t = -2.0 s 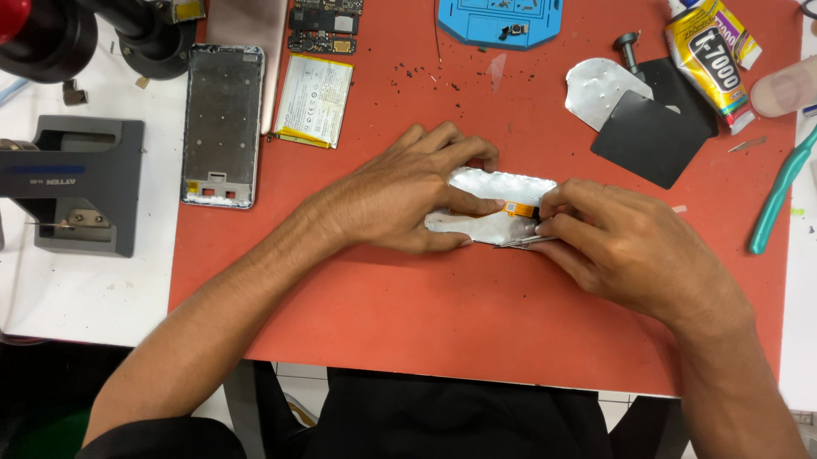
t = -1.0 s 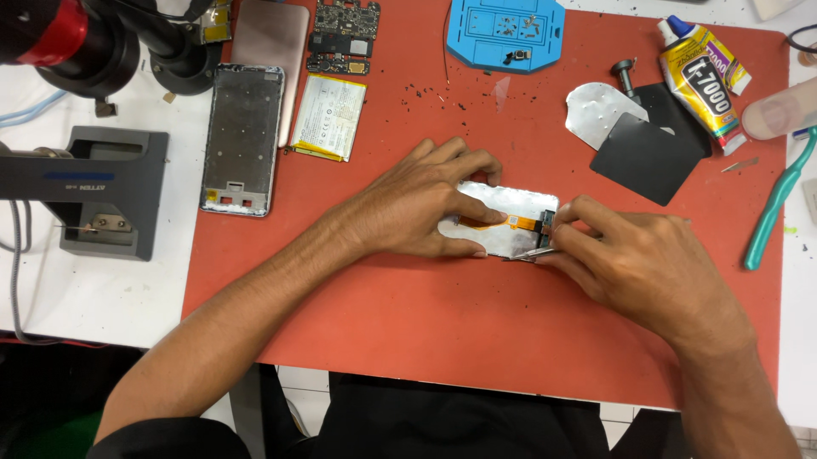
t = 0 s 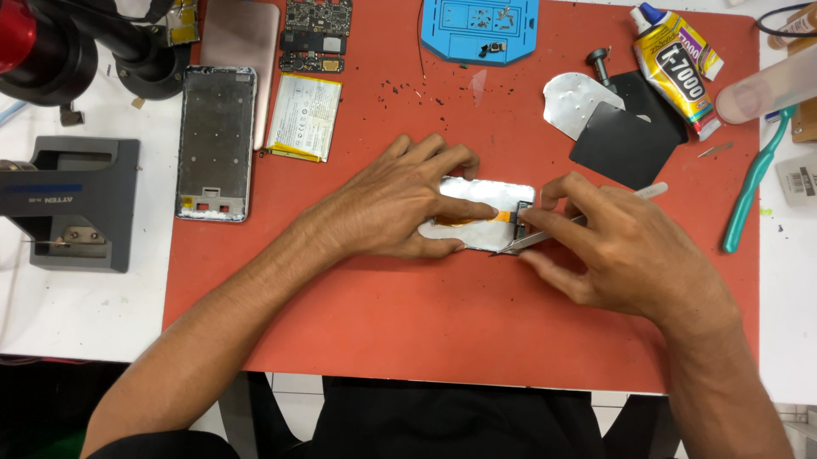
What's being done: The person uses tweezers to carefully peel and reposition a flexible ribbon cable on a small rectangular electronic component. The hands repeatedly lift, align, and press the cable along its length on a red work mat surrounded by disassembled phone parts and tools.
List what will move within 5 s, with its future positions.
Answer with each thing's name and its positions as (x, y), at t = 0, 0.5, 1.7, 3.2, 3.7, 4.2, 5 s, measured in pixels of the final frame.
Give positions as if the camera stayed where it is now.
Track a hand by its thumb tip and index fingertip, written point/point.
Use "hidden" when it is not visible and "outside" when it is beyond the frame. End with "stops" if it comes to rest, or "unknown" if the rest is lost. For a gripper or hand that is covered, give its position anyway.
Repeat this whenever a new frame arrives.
metal tweezers: (577, 222) (583, 217) (557, 236) (582, 231) (585, 235) (589, 236) (591, 230)
left hand: (461, 247)/(492, 216) (456, 238)/(511, 206) (467, 240)/(498, 227) (504, 282)/(522, 240) (515, 266)/(515, 271) (509, 255)/(515, 266) (515, 264)/(531, 252)
right hand: (528, 246)/(529, 210) (537, 234)/(536, 205) (552, 229)/(566, 227) (540, 253)/(536, 244) (539, 262)/(535, 243) (534, 264)/(553, 248) (537, 247)/(551, 234)

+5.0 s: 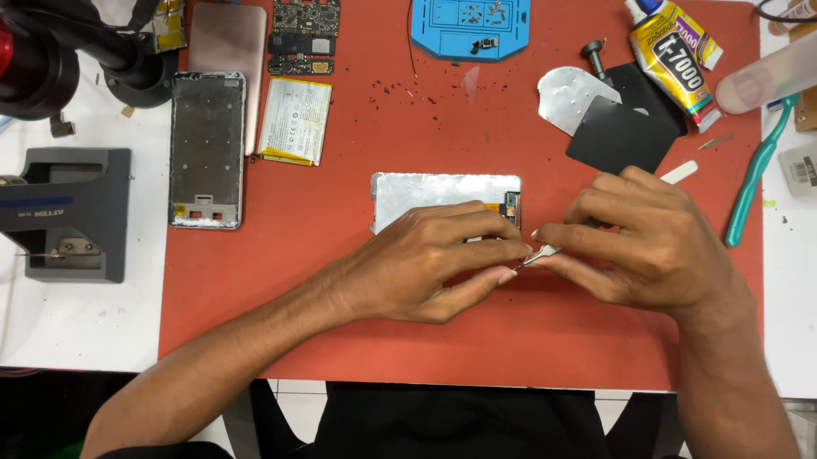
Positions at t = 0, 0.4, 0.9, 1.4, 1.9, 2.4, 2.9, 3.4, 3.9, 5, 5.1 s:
metal tweezers: (587, 229) (566, 236) (596, 246) (566, 209) (533, 239) (532, 260) (512, 266) (507, 268) (504, 270) (495, 274) (494, 274)
left hand: (510, 267)/(525, 254) (506, 243)/(503, 243) (510, 251)/(498, 257) (468, 194)/(457, 207) (455, 231)/(459, 193) (441, 245)/(461, 212) (439, 238)/(463, 213) stops
right hand: (532, 248)/(547, 234) (538, 229)/(517, 231) (532, 246)/(572, 266) (548, 204)/(547, 202) (523, 237)/(501, 223) (509, 258)/(502, 242) (494, 263)/(489, 248) (488, 260)/(486, 248) (484, 262)/(489, 251) (477, 267)/(478, 254) (475, 267)/(477, 255)

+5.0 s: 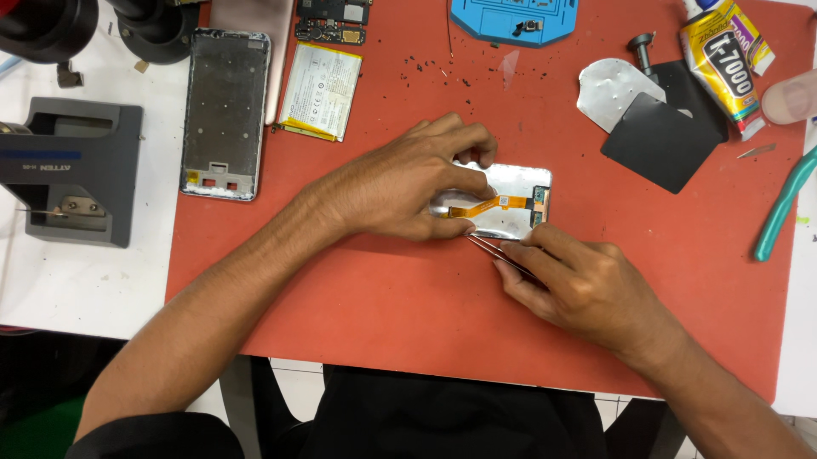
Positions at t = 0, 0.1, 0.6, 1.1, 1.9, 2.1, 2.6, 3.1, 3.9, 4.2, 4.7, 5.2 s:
metal tweezers: (521, 268) (520, 268) (516, 266) (520, 270) (520, 271) (521, 272) (525, 269) (526, 268) (527, 265) (527, 264) (532, 264) (542, 248)
left hand: (467, 227)/(492, 203) (468, 225)/(491, 203) (471, 226)/(491, 204) (460, 235)/(490, 202) (461, 228)/(482, 205) (461, 228)/(480, 205) (464, 227)/(482, 204) (464, 227)/(480, 204) (463, 225)/(485, 204) (463, 228)/(482, 205) (460, 226)/(480, 207) (491, 242)/(514, 222)
right hand: (502, 260)/(505, 246) (501, 259)/(505, 246) (503, 260)/(508, 254) (503, 261)/(509, 252) (502, 261)/(508, 255) (502, 261)/(506, 253) (505, 258)/(509, 250) (508, 261)/(510, 250) (504, 256)/(510, 250) (505, 262)/(505, 252) (507, 259)/(514, 247) (528, 252)/(523, 237)

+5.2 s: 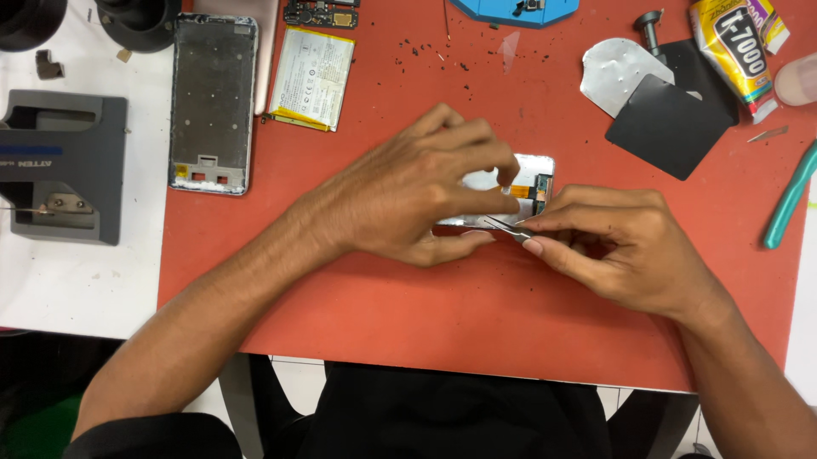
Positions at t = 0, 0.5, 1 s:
metal tweezers: (543, 240) (587, 229) (624, 180)
left hand: (490, 234)/(513, 213) (496, 158)/(479, 181) (521, 214)/(500, 139)
right hand: (529, 244)/(523, 229) (584, 226)/(562, 229) (604, 173)/(593, 160)

